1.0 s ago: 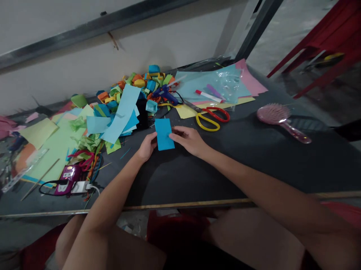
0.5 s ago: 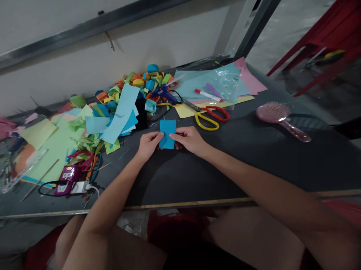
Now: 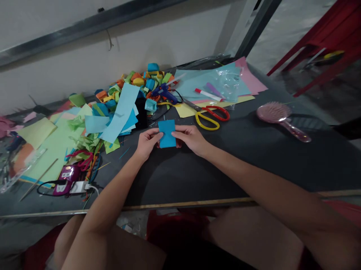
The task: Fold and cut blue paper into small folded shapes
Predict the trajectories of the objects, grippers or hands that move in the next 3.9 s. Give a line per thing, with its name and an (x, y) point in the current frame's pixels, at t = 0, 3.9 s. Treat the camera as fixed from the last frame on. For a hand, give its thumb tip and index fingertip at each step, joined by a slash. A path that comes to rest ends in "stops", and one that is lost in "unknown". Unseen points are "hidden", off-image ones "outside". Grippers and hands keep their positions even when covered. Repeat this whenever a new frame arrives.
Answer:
right hand: (169, 134)/(164, 132) (204, 93)/(194, 115)

